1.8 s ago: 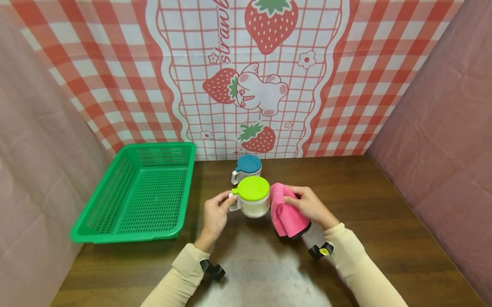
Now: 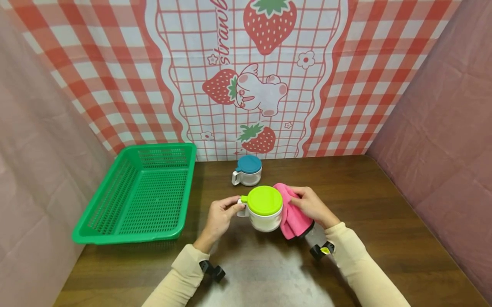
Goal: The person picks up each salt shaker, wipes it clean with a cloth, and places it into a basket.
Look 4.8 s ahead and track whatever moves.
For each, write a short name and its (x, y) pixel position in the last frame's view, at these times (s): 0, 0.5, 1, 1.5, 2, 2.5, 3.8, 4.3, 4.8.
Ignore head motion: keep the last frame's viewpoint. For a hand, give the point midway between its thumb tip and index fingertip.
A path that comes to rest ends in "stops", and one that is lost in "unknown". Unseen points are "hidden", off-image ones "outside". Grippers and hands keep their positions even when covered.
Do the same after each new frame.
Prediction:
salt shaker with lime green lid: (264, 208) (268, 211) (282, 229) (284, 233) (283, 232) (277, 225) (262, 206) stops
pink cloth: (294, 213) (295, 214) (269, 199) (267, 201) (273, 201) (284, 197) (298, 215) (297, 209) (298, 205)
left hand: (249, 201) (252, 202) (266, 213) (269, 216) (268, 216) (261, 208) (247, 197) stops
right hand: (288, 194) (288, 195) (274, 203) (273, 204) (281, 204) (287, 199) (295, 201) (293, 195) (294, 193)

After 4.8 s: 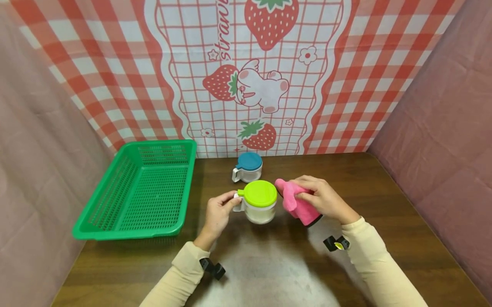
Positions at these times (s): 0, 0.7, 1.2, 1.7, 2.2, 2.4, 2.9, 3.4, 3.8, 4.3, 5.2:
salt shaker with lime green lid: (260, 201) (260, 201) (260, 201) (260, 202) (261, 203) (260, 204) (258, 206) (260, 220) (268, 223) (271, 217) (268, 211)
pink cloth: (299, 203) (297, 197) (287, 203) (284, 204) (282, 207) (281, 208) (277, 211) (277, 210) (279, 204) (286, 203) (295, 204)
left hand: (245, 194) (246, 194) (249, 195) (250, 196) (251, 197) (253, 197) (255, 198) (258, 201) (262, 203) (263, 204) (257, 202)
right hand: (295, 190) (295, 188) (286, 198) (284, 202) (281, 205) (279, 206) (273, 207) (271, 204) (270, 198) (276, 191) (284, 192)

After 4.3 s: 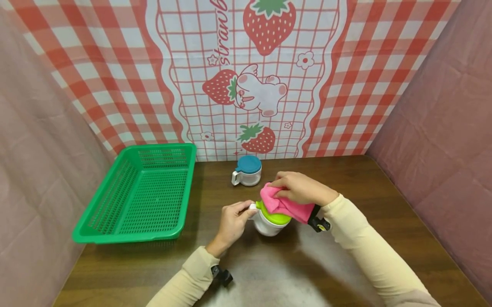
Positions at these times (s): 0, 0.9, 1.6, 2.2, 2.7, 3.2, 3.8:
salt shaker with lime green lid: (270, 219) (267, 213) (263, 211) (259, 207) (259, 207) (258, 209) (257, 211)
pink cloth: (285, 205) (294, 206) (295, 206) (292, 207) (289, 208) (283, 211) (279, 212)
left hand: (262, 206) (256, 204) (252, 201) (249, 198) (250, 199) stops
right hand: (275, 193) (283, 194) (284, 195) (283, 198) (280, 202) (276, 204) (274, 206)

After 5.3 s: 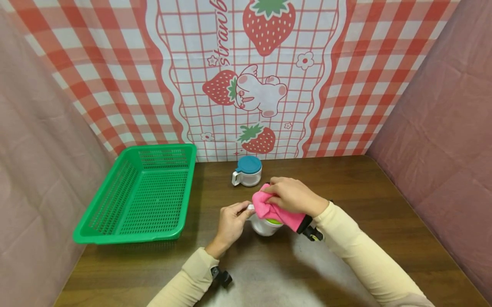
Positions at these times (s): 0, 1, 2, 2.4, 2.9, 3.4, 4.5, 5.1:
salt shaker with lime green lid: (266, 225) (266, 215) (259, 211) (257, 214) (261, 229) (264, 225) (259, 211) (254, 203)
pink cloth: (276, 211) (294, 209) (286, 212) (278, 214) (274, 214) (278, 212) (292, 211) (296, 213)
left hand: (260, 206) (256, 205) (251, 201) (253, 203) (256, 205) (258, 206) (248, 201) (241, 198)
right hand: (271, 200) (282, 193) (280, 204) (274, 207) (269, 205) (272, 200) (283, 196) (287, 197)

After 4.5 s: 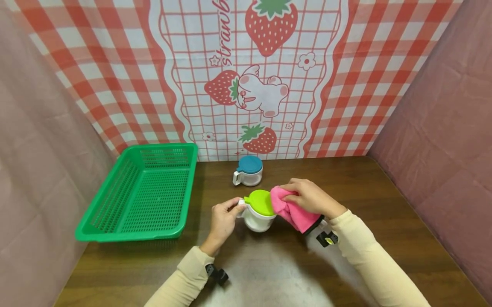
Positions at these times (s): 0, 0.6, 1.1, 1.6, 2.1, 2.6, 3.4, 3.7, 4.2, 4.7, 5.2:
salt shaker with lime green lid: (260, 211) (255, 203) (253, 199) (248, 191) (238, 178) (230, 168) (209, 150) (203, 148) (190, 145) (178, 144) (168, 148)
pink cloth: (293, 211) (296, 213) (302, 215) (305, 216) (306, 218) (306, 218) (307, 219) stops
left hand: (249, 201) (242, 197) (239, 195) (234, 187) (224, 175) (216, 164) (196, 146) (189, 144) (177, 142) (167, 142) (159, 146)
right hand: (284, 196) (288, 197) (293, 199) (295, 201) (297, 203) (297, 204) (299, 205) stops

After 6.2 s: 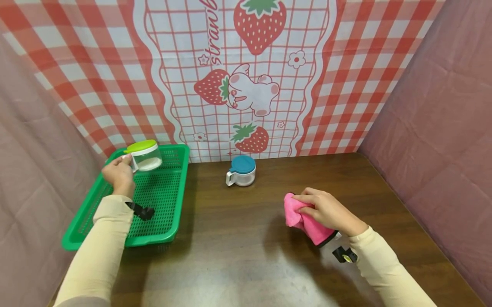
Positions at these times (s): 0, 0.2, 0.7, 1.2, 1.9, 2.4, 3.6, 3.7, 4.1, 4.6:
salt shaker with lime green lid: (145, 155) (143, 156) (141, 161) (142, 167) (142, 170) stops
left hand: (135, 154) (133, 155) (132, 159) (134, 163) (134, 168) (133, 176) (123, 180) (121, 179) (123, 172) (133, 158)

